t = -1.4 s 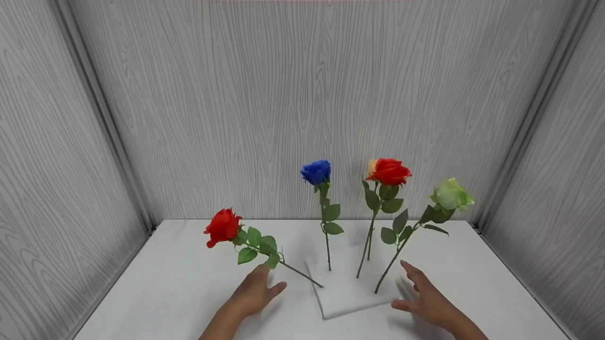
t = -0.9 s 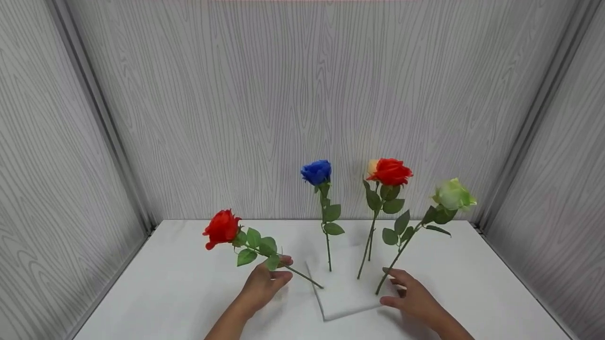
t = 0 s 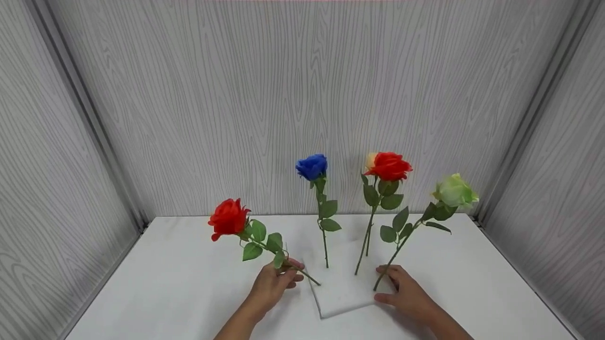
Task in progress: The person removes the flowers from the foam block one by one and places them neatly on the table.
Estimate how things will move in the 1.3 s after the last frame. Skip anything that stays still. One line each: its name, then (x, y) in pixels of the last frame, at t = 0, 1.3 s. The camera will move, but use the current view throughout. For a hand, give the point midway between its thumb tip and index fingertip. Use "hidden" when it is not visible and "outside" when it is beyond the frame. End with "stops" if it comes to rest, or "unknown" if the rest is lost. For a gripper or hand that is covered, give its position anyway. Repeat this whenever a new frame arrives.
left hand: (296, 263) (308, 266)

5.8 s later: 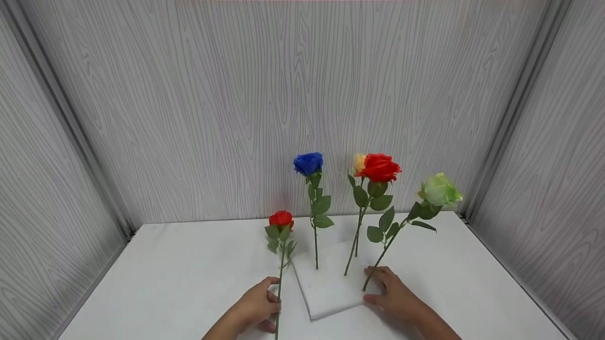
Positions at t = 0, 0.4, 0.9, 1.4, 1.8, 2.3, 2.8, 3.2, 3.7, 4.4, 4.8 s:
blue artificial rose: (313, 205) (313, 205) (313, 205) (313, 205) (313, 205) (313, 205) (313, 205) (313, 205) (319, 206) (332, 218) (322, 218)
left hand: (278, 290) (278, 290) (279, 291) (279, 291) (280, 286) (296, 269) (315, 253) stops

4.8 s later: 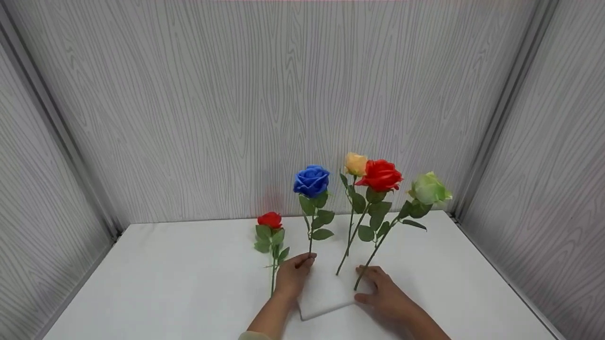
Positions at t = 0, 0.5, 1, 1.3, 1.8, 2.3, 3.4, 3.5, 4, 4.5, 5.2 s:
blue artificial rose: (313, 217) (310, 222) (306, 208) (298, 208) (297, 214) (291, 219) (273, 231) (270, 233) (253, 234) (247, 246) (241, 258)
left hand: (310, 253) (311, 251) (309, 249) (306, 251) (303, 256) (298, 260) (274, 272) (270, 273) (255, 274) (245, 285) (238, 297)

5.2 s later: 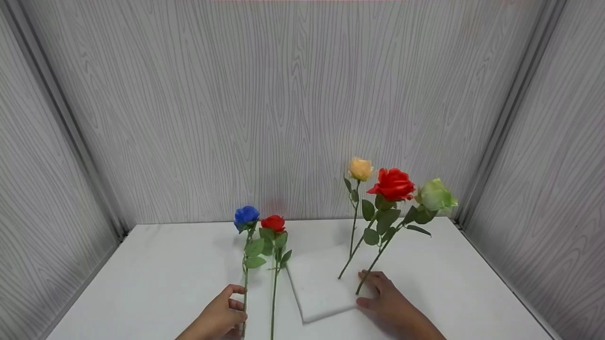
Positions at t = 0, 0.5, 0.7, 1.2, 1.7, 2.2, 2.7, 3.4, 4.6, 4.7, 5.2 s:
left hand: (243, 300) (241, 305) (242, 306) (242, 308) (243, 307) (245, 300) (275, 276) (323, 269) (342, 264) stops

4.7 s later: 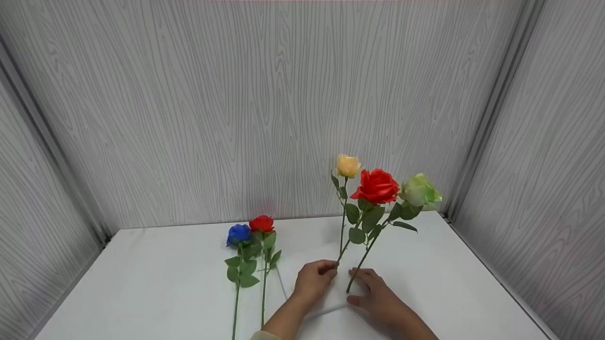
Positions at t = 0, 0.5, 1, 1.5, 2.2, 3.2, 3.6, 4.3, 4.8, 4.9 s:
large red artificial rose: (359, 222) (360, 224) (337, 204) (336, 207) (318, 215) (299, 226) (288, 233) (272, 237) (256, 250) (252, 252)
left hand: (333, 263) (334, 262) (331, 255) (328, 257) (321, 259) (305, 269) (294, 274) (276, 277) (256, 287) (252, 291)

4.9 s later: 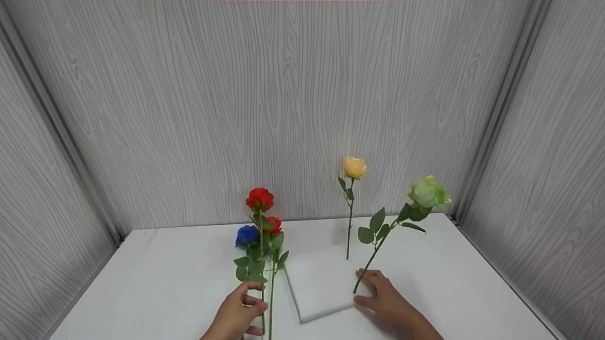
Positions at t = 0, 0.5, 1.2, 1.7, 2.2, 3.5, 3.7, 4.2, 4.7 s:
large red artificial rose: (262, 252) (244, 259) (228, 268) (226, 272) (228, 273) (214, 276) stops
left hand: (261, 290) (241, 296) (226, 304) (222, 307) (224, 312) (252, 288) (265, 282) (300, 276) (330, 275)

